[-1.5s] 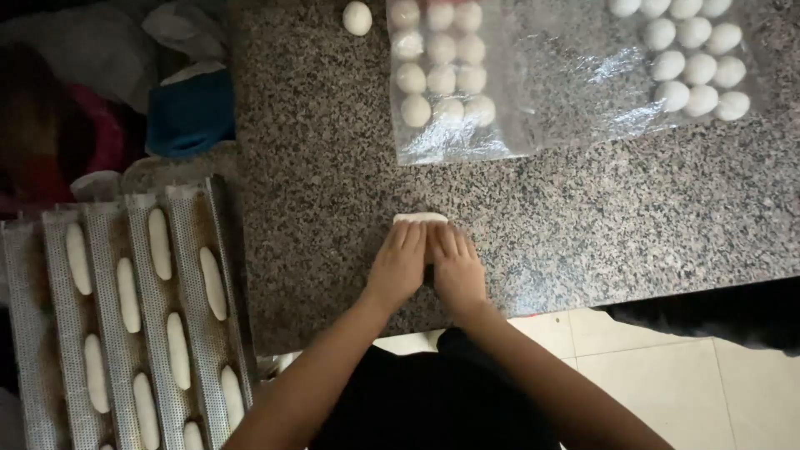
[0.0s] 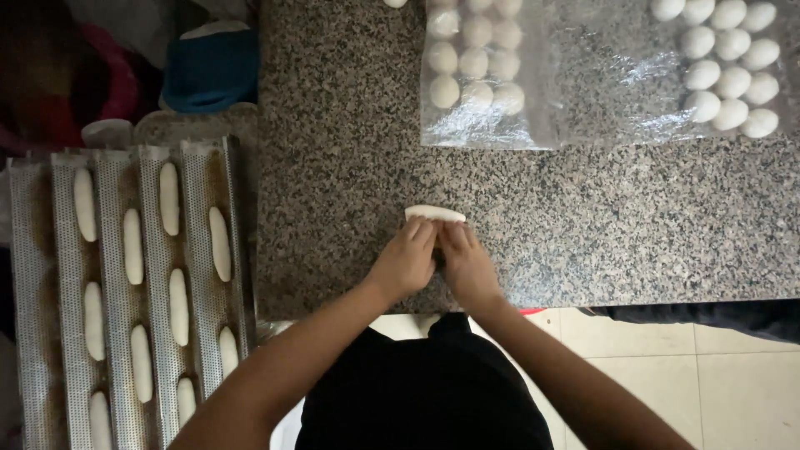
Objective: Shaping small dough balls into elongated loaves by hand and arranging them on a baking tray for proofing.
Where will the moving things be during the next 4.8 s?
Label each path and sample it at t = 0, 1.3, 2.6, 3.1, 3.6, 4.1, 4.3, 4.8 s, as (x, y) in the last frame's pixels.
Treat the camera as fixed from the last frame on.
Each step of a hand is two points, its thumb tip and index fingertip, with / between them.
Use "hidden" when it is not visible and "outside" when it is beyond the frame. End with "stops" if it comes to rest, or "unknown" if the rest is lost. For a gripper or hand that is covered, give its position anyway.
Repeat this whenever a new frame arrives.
white dough piece: (435, 215) (433, 233) hidden hidden hidden (432, 278) (433, 283) (415, 277)
left hand: (431, 252)/(434, 229) (427, 272)/(430, 245) (452, 196)/(411, 155) (450, 222)/(426, 176) (455, 256)/(432, 208) (409, 307)/(415, 273) (407, 309)/(408, 261) (405, 307)/(410, 285)
right hand: (446, 253)/(436, 224) (451, 264)/(442, 241) (428, 194)/(453, 152) (433, 213)/(445, 179) (427, 240)/(426, 198) (446, 307)/(453, 267) (461, 305)/(475, 255) (435, 277)/(425, 265)

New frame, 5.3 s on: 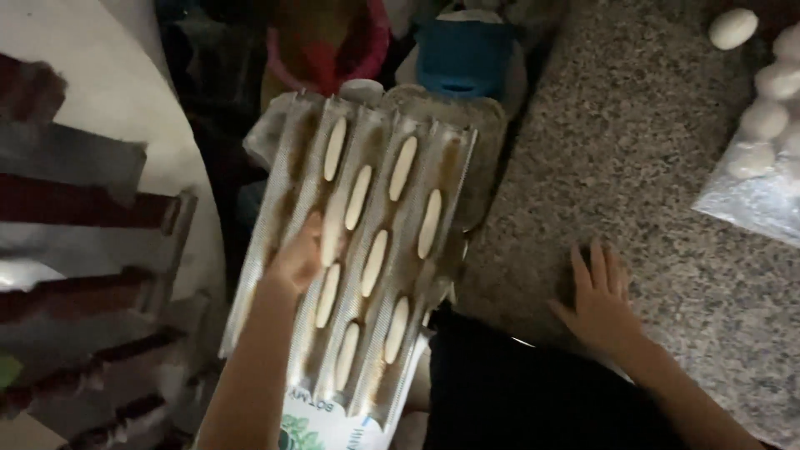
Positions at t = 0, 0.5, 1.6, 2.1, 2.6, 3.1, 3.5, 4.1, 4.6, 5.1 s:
white dough piece: (331, 231) (293, 172) (301, 172) stops
white dough piece: (732, 29) (732, 29) (732, 29) (732, 29) (692, 18) (569, 201) (648, 320) (734, 333) (799, 318) outside
left hand: (324, 243)/(319, 214) (280, 159)/(289, 156) (296, 202)/(297, 193) (608, 167)/(619, 145) (675, 36)/outside (581, 214)/(560, 190) (653, 325)/(646, 297) (740, 347)/(713, 346) outside outside
right hand: (550, 303)/(574, 248) (559, 309)/(582, 256) (649, 295)/(691, 260) outside outside outside (739, 311)/(674, 295) (774, 293)/(744, 322) outside/(793, 326) outside

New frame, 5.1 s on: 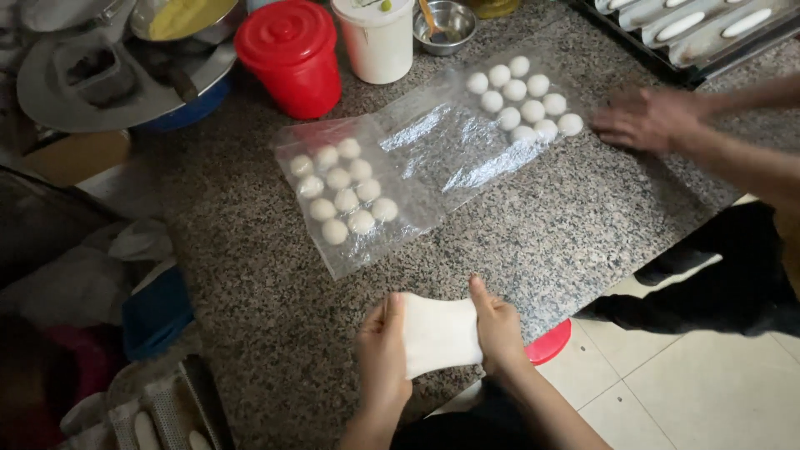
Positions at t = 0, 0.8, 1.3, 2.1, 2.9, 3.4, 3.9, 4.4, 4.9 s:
white dough piece: (440, 334) (444, 165) (397, 308) (404, 312) (403, 316) (398, 317) (396, 318) (402, 328) (401, 330)
left hand: (396, 295)/(415, 311) (367, 353)/(375, 351) (380, 299)/(379, 278) (387, 314)/(385, 285) (393, 333)/(390, 296) (395, 348)/(392, 310) (405, 356)/(399, 326) (411, 368)/(407, 336) (411, 371)/(404, 335)
right hand: (474, 280)/(488, 319) (447, 216)/(438, 200) (418, 311)/(404, 299) (417, 301)/(398, 289) (417, 323)/(398, 305) (417, 324)/(406, 314) (417, 343)/(403, 328) (424, 362)/(409, 339) (422, 366)/(408, 332)

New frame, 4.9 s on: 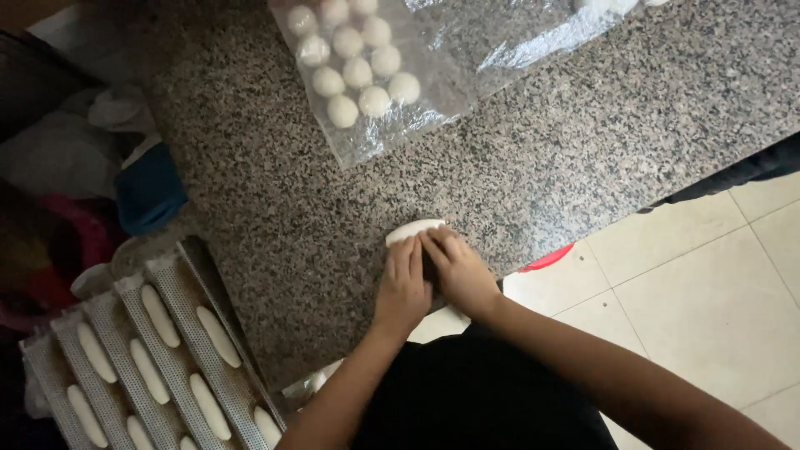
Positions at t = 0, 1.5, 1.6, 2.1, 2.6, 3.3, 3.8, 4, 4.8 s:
white dough piece: (414, 231) (431, 258) hidden hidden hidden (427, 280) (393, 286) (302, 333) outside
left hand: (421, 274)/(418, 238) (466, 318)/(418, 261) (434, 247)/(399, 197) (446, 271)/(407, 222) (454, 284)/(414, 224) (405, 314)/(385, 271) (402, 309)/(398, 287) (311, 333)/(327, 319) outside
right hand: (431, 269)/(421, 235) (432, 306)/(418, 266) (403, 239)/(404, 196) (414, 260)/(408, 219) (399, 261)/(399, 228) (461, 295)/(454, 237) (425, 280)/(409, 263) (368, 309)/(338, 280) (318, 283)/(306, 244)

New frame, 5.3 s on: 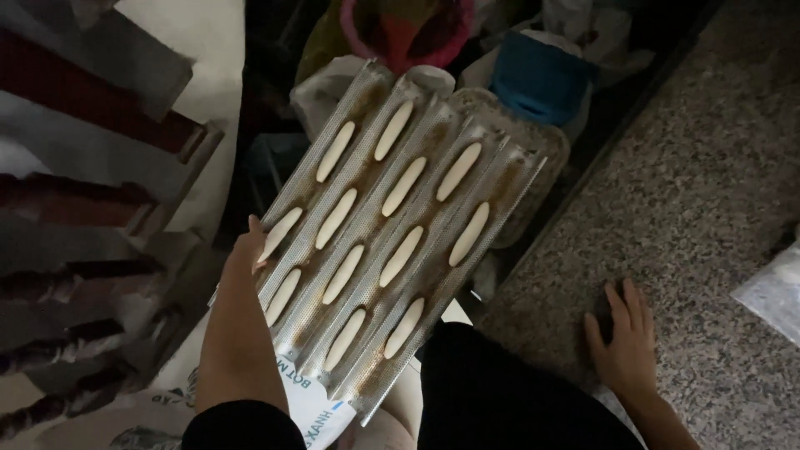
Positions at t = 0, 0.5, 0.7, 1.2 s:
left hand: (252, 216)/(259, 241) (263, 277)/(243, 284) (265, 329)/(254, 317) (339, 401)/(327, 403)

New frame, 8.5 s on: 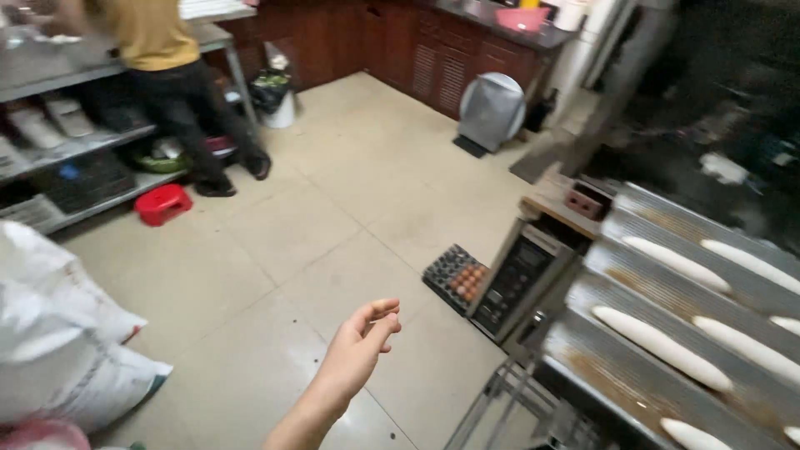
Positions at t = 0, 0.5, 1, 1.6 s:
left hand: (391, 317)/(401, 305) outside (106, 302)/(111, 298) (9, 170)/(18, 175)

